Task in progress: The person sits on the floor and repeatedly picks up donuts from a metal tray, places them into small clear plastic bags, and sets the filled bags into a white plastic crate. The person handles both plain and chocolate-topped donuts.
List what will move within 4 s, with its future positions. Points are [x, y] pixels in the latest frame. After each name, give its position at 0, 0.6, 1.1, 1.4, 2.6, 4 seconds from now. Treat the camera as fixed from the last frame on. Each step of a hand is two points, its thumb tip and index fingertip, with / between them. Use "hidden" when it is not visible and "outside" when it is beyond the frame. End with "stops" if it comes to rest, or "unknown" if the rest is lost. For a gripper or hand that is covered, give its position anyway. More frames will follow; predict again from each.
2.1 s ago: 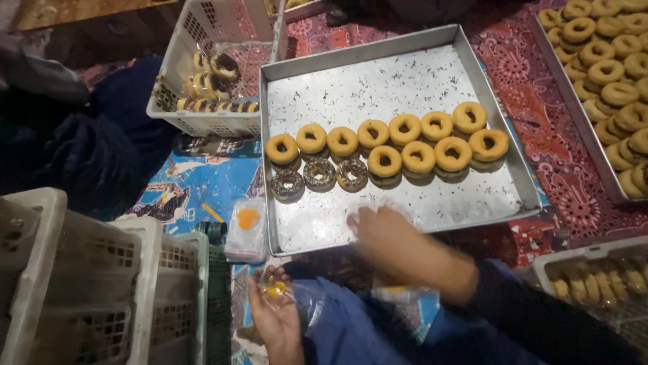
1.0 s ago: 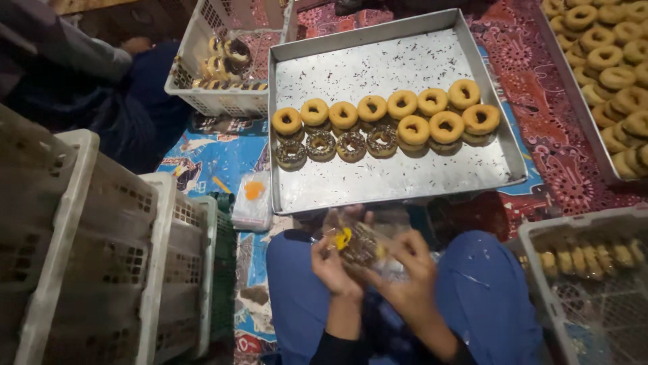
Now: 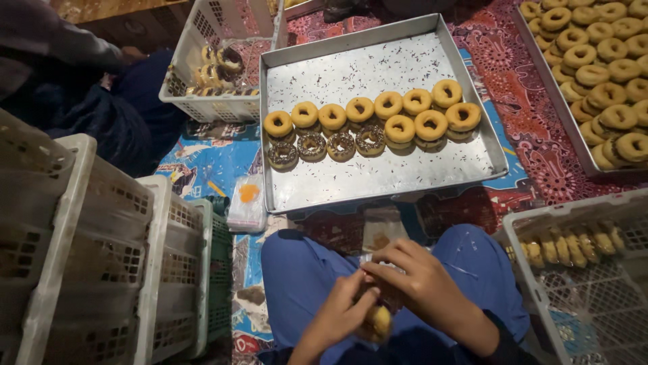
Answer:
chocolate sprinkle donut: [378, 320] [376, 298] [380, 294] [380, 307] [338, 278] hidden
clear plastic bag with yellow logo: [377, 312] [377, 299] [381, 294] [380, 306] [337, 273] hidden
left hand: [374, 288]/[378, 279] [365, 284]/[364, 279] [365, 283]/[368, 272] [365, 285]/[373, 284] [319, 270]/[313, 257] [338, 227]/[333, 220]
right hand: [379, 285]/[368, 263] [378, 285]/[377, 274] [377, 287]/[369, 269] [377, 292]/[368, 274] [332, 280]/[336, 258] [378, 236]/[382, 215]

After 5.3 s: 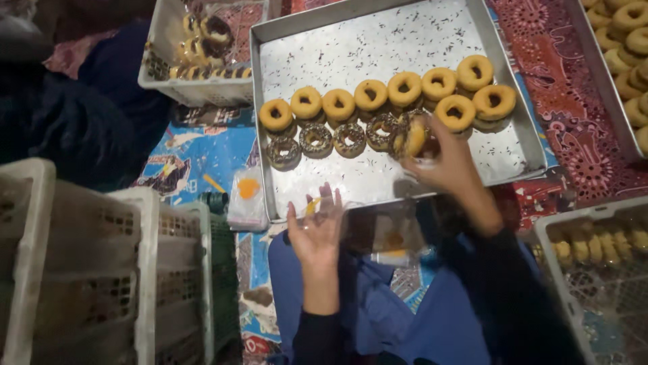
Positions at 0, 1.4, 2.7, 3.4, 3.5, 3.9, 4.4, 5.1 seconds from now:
chocolate sprinkle donut: [411, 138] [395, 345] [317, 254] hidden hidden hidden hidden hidden
chocolate sprinkle donut: [455, 113] [455, 113] [455, 113] [455, 113] [455, 113] [455, 113] [450, 103] [397, 276]
clear plastic bag with yellow logo: [324, 209] [392, 330] [320, 251] hidden hidden hidden hidden hidden
clear plastic bag with yellow logo: hidden hidden hidden hidden hidden [421, 219] [326, 212] [339, 225]
left hand: [291, 204]/[307, 198] [380, 309]/[383, 309] [292, 224]/[291, 228] [323, 206]/[317, 197] [329, 211]/[321, 203] [442, 261]/[442, 238] [291, 200]/[299, 192] [313, 218]/[322, 201]
right hand: [402, 166]/[425, 128] [397, 300]/[397, 286] [334, 211]/[331, 217] [388, 221]/[389, 206] [389, 224]/[390, 213] [412, 248]/[413, 225] [444, 111]/[441, 100] [404, 294]/[418, 259]

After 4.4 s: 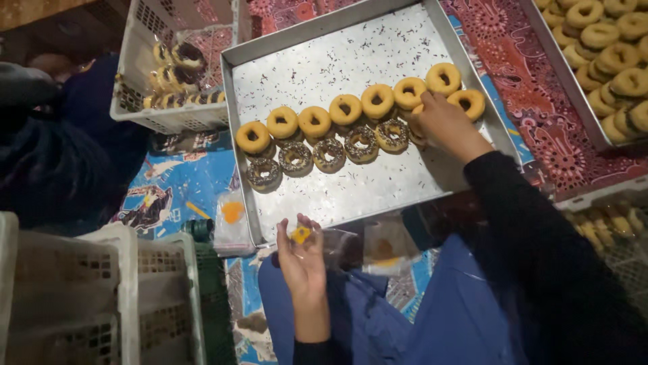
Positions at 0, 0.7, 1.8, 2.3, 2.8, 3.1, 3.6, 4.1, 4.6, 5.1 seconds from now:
chocolate sprinkle donut: [423, 122] [385, 300] [327, 281] [389, 352] outside [349, 343] [358, 313] [330, 319] [327, 294] [343, 270]
clear plastic bag with yellow logo: [314, 238] [327, 251] [327, 281] [386, 347] outside [349, 336] [358, 308] [330, 315] [325, 296] hidden
left hand: [277, 230]/[286, 221] [300, 247]/[309, 229] [353, 299]/[358, 256] [384, 321]/[378, 294] [382, 336]/[385, 336] [332, 324]/[341, 316] [333, 342]/[307, 315] [303, 304]/[304, 301] [308, 297]/[306, 301] [326, 226]/[315, 213]
right hand: [420, 129]/[415, 119] [396, 319]/[406, 282] [373, 322]/[382, 304] [385, 339]/[378, 322] [392, 340]/[380, 324] [417, 267]/[415, 261] [343, 331]/[344, 297] [347, 284]/[345, 286] [332, 285]/[334, 275] [320, 231]/[328, 224]

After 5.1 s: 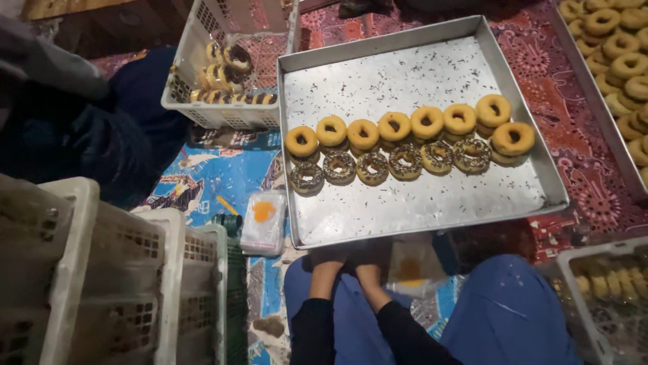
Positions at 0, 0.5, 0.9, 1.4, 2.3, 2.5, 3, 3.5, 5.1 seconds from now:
chocolate sprinkle donut: hidden hidden [331, 360] outside outside outside hidden hidden outside
chocolate sprinkle donut: [369, 281] [385, 260] [323, 330] outside [329, 352] [329, 352] [330, 358] [331, 354] outside
left hand: [352, 235]/[340, 220] [374, 255]/[356, 250] outside/[299, 326] outside/[305, 349] [311, 341]/[313, 311] [305, 323]/[316, 300] [309, 312]/[317, 286] [305, 322]/[312, 294] [381, 283]/[393, 266]
right hand: [348, 239]/[355, 233] [376, 249]/[372, 245] outside/[342, 310] outside/[321, 352] outside/[323, 340] outside/[325, 338] [332, 359]/[324, 338] [328, 349]/[323, 336] outside

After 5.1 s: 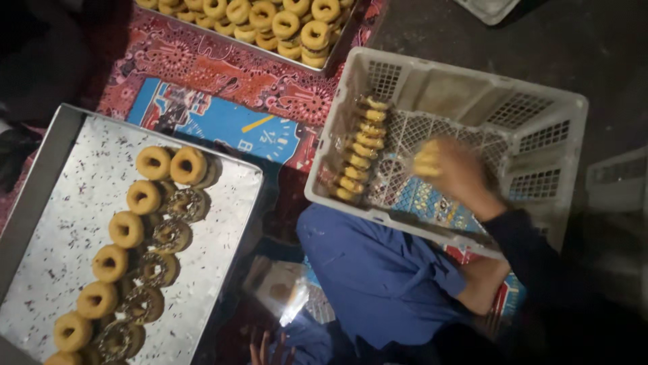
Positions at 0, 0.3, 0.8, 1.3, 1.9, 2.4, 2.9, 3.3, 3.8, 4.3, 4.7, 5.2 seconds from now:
chocolate sprinkle donut: [426, 170] [380, 193] [379, 209] [379, 209] [379, 209] hidden hidden hidden hidden hidden hidden hidden
chocolate sprinkle donut: [427, 159] [382, 183] [381, 196] [381, 196] [381, 196] hidden hidden hidden hidden hidden hidden hidden
chocolate sprinkle donut: [430, 148] [414, 163] [391, 185] stops
chocolate sprinkle donut: [188, 165] [188, 165] [188, 165] [188, 165] [188, 165] [188, 165] [188, 165] [191, 171] outside outside outside outside
clear plastic bag with yellow logo: hidden hidden hidden hidden hidden [293, 308] outside outside outside outside outside outside
left hand: [268, 339]/[264, 314] [305, 340]/[265, 319] [295, 344]/[271, 326] outside outside [298, 310]/[289, 293] outside outside outside outside outside outside
right hand: [413, 181]/[421, 148] [374, 203]/[383, 164] [397, 124]/[401, 127] [387, 134]/[378, 127] [277, 291]/[274, 284] [305, 314]/[281, 307] [205, 251]/[190, 250] [192, 180]/[183, 174] outside outside outside outside

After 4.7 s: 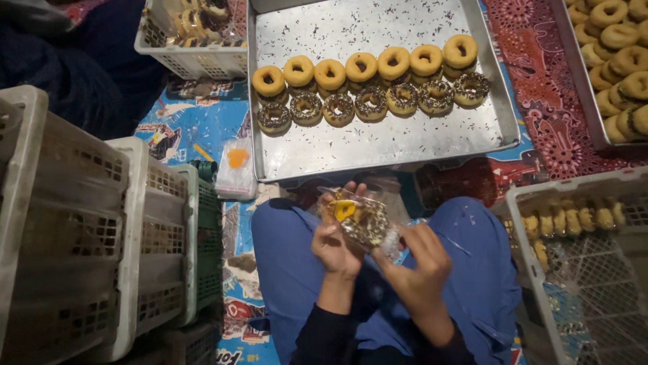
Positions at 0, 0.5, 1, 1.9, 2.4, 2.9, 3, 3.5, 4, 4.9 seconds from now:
chocolate sprinkle donut: [362, 220] [353, 216] [390, 308] [338, 231] [329, 277] [318, 287] [317, 288] [290, 228] hidden hidden
clear plastic bag with yellow logo: [356, 216] [353, 212] [389, 303] [338, 232] [328, 271] [318, 282] [317, 283] [290, 233] hidden hidden
left hand: [331, 219]/[330, 190] [353, 217]/[359, 191] [381, 282]/[386, 281] [337, 257]/[306, 228] [314, 247]/[326, 249] [302, 254]/[300, 255] [302, 255]/[299, 256] [282, 242]/[279, 246] [344, 198]/[340, 193] [271, 174]/[284, 168]
right hand: [377, 250]/[392, 227] [386, 261]/[390, 255] [394, 278]/[382, 258] [328, 248]/[335, 215] [338, 245]/[327, 258] [318, 242]/[315, 240] [315, 247]/[315, 252] [314, 237]/[313, 239] [378, 187]/[381, 180] [419, 112]/[454, 92]

